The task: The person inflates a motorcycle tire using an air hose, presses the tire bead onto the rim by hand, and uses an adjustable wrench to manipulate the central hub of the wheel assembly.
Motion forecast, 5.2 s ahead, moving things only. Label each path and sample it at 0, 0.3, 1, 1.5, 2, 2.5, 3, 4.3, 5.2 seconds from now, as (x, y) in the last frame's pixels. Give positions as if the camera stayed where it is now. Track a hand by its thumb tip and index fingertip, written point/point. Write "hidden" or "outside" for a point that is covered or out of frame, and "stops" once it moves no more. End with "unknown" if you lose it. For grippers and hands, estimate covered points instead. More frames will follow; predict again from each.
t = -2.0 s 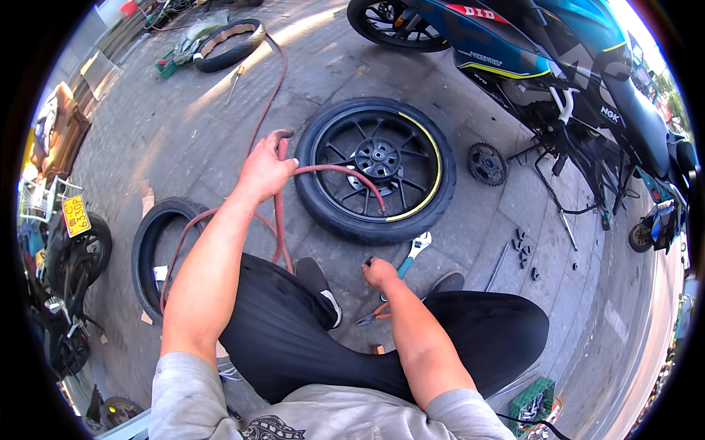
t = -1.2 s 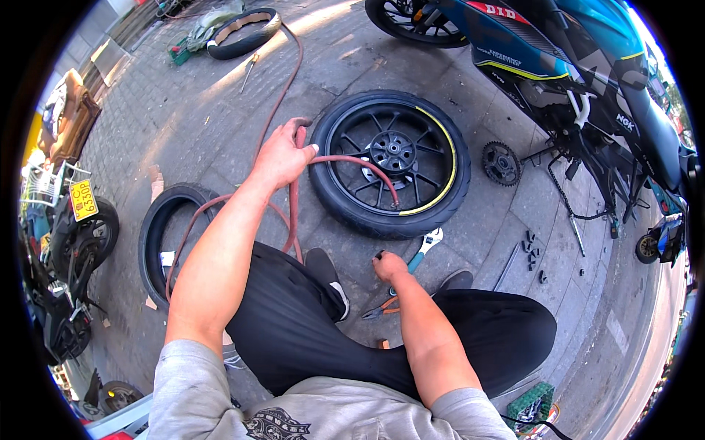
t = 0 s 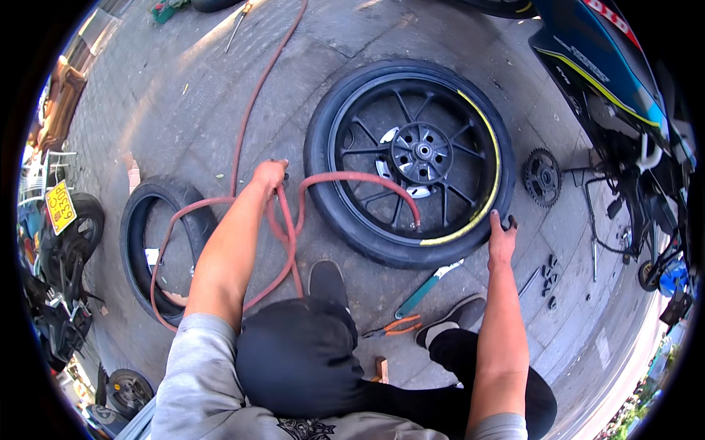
motorcycle wheel with black tire and yellow rim stripe: (411, 162) (413, 155) (375, 150) (467, 204) (440, 191) (446, 212) (454, 260) (421, 172) (429, 209)
red air hose: (284, 200) (297, 194) (229, 62) (339, 209) (266, 229) (274, 209) (286, 261) (224, 160) (262, 206)
adjustable wrench with green handle: (424, 289) (424, 289) (424, 289) (424, 289) (434, 304) (496, 375) hidden hidden (594, 425)
left hand: (286, 160)/(282, 166) (309, 157)/(312, 164) (279, 6)/(259, 8) (494, 58)/(449, 8) (365, 49)/(327, 5) (329, 76)/(306, 25) (359, 108)/(314, 79) (277, 46)/(261, 43) (325, 58)/(287, 42)
right hand: (494, 212)/(509, 218) (489, 207)/(490, 213) (394, 259)/(378, 262) (398, 297)/(405, 282) (399, 306)/(410, 286) (478, 349)/(475, 345) unknown

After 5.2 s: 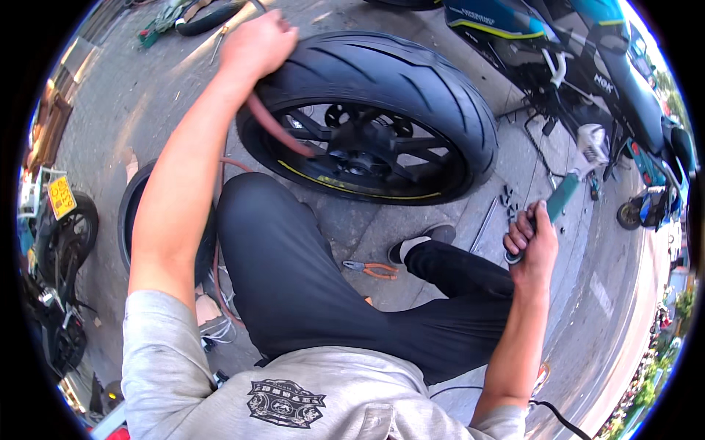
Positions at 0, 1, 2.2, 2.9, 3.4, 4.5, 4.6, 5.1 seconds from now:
motorcycle wheel with black tire and yellow rim stripe: (366, 121) (388, 129) (387, 124) (385, 126) (382, 124) (354, 175) (371, 188) (385, 162)
red air hose: (258, 110) (334, 99) (291, 104) (283, 110) (289, 108) (228, 164) (224, 196) (256, 103)
adjustable wrench with green handle: (564, 191) hidden (527, 191) (369, 261) stops
left hand: (294, 28)/(276, 26) (348, 20)/(341, 16) (337, 27)/(306, 32) (335, 35)/(304, 38) (331, 23)/(292, 26) (276, 40)/(257, 51) (265, 71)/(249, 86) (247, 70)/(237, 101)

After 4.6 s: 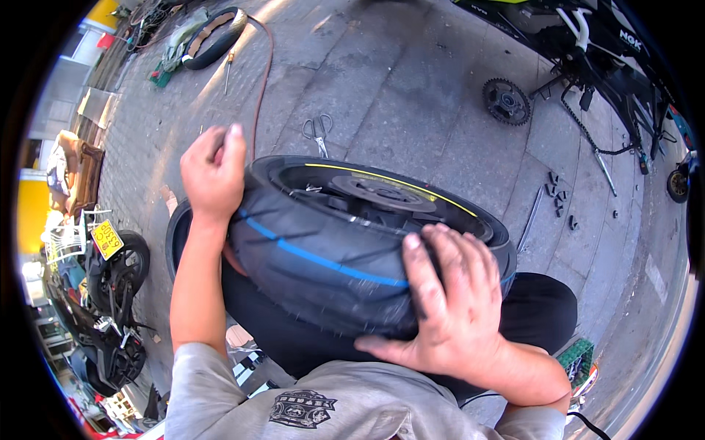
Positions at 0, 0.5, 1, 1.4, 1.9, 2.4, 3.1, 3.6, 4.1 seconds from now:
motorcycle wheel with black tire and yellow rim stripe: (358, 242) (377, 203) (364, 197) (366, 206) (379, 210) (384, 219) (376, 217) (360, 200) (377, 191)
red air hose: (230, 257) (237, 164) (239, 159) (238, 161) (287, 103) (288, 106) (235, 228) (239, 243) (200, 187)
left hand: (235, 129)/(230, 145) (214, 139)/(219, 167) (208, 132)/(218, 158) (204, 135)/(215, 161) (247, 96)/(238, 122) (266, 96)/(252, 116) (252, 80)/(246, 98) (229, 113)/(231, 130) (247, 108)/(249, 126)
right hand: (371, 339)/(410, 238) (404, 330)/(422, 229) (395, 318)/(415, 222) (399, 340)/(419, 230) (406, 277)/(440, 196) (397, 251)/(442, 210) (503, 203)/(496, 221) (502, 165)/(476, 184) (520, 169)/(495, 176)

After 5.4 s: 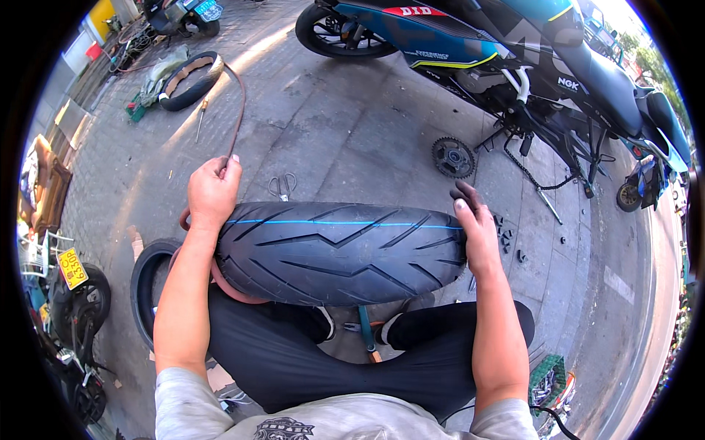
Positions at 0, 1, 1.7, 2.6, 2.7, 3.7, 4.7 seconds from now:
motorcycle wheel with black tire and yellow rim stripe: (339, 253) (361, 179) (388, 188) (390, 235) (390, 236) (375, 206) (372, 202)
red air hose: (218, 278) (189, 209) (199, 198) (241, 229) (242, 229) (245, 230) (253, 211)
left hand: (235, 158)/(230, 171) (156, 145)/(167, 159) (179, 132)/(186, 148) (290, 122)/(278, 133) (298, 130)/(283, 138) (286, 159)/(272, 163) (292, 162)/(276, 164)
right hand: (458, 202)/(460, 185) (407, 160)/(432, 100) (427, 147)/(466, 114) (468, 258)/(455, 268) (466, 258)/(454, 269) (436, 230)/(452, 238) (390, 331)/(395, 312)

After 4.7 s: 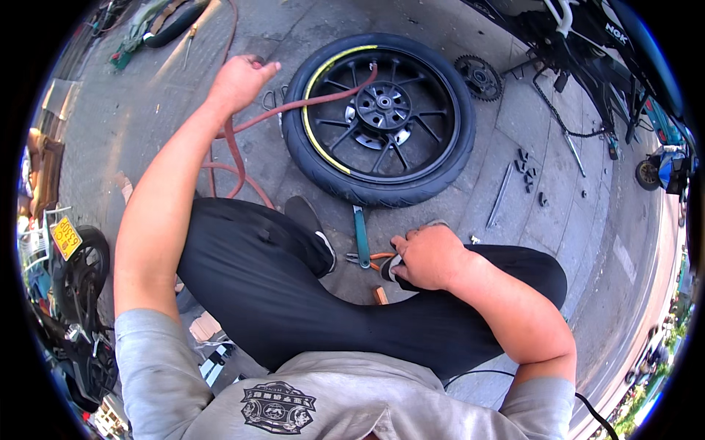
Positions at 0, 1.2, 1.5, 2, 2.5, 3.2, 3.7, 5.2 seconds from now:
red air hose: (231, 130) (287, 106) (281, 109) (285, 110) (240, 150) (237, 137) (232, 147) (224, 143)
left hand: (278, 66)/(259, 72) (290, 71)/(278, 77) (288, 73)/(276, 78) (289, 76)/(277, 82) (288, 78)/(271, 81) (265, 76)/(252, 80) (256, 84)/(244, 87) (258, 75)/(241, 91)
right hand: (397, 270)/(404, 247) (395, 267)/(397, 237) (395, 259)/(398, 230) (397, 258)/(402, 241) (388, 262)/(391, 237) (388, 232)/(394, 210) (387, 236)/(395, 212) (395, 247)/(404, 233)

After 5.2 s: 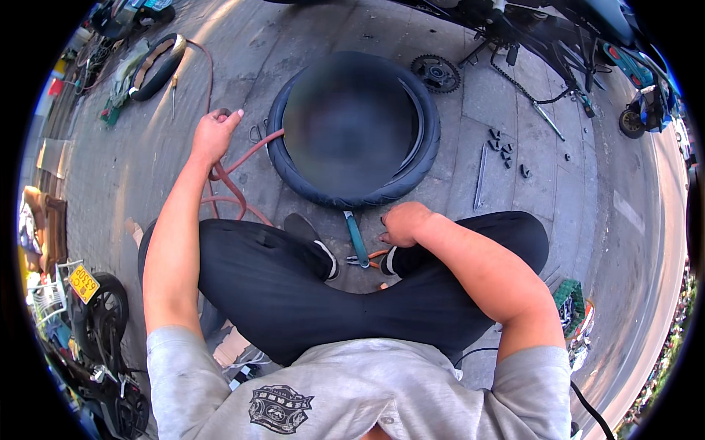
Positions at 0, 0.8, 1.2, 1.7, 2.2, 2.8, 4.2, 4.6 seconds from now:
left hand: (241, 112)/(230, 127) (244, 108)/(235, 118) (247, 114)/(236, 123) (246, 115)/(236, 124) (246, 116)/(236, 123) (246, 113)/(236, 128) (247, 114)/(237, 122) (242, 120)/(241, 105)
right hand: (384, 238)/(392, 226) (381, 247)/(388, 230) (379, 251)/(385, 234) (377, 256)/(379, 239) stops

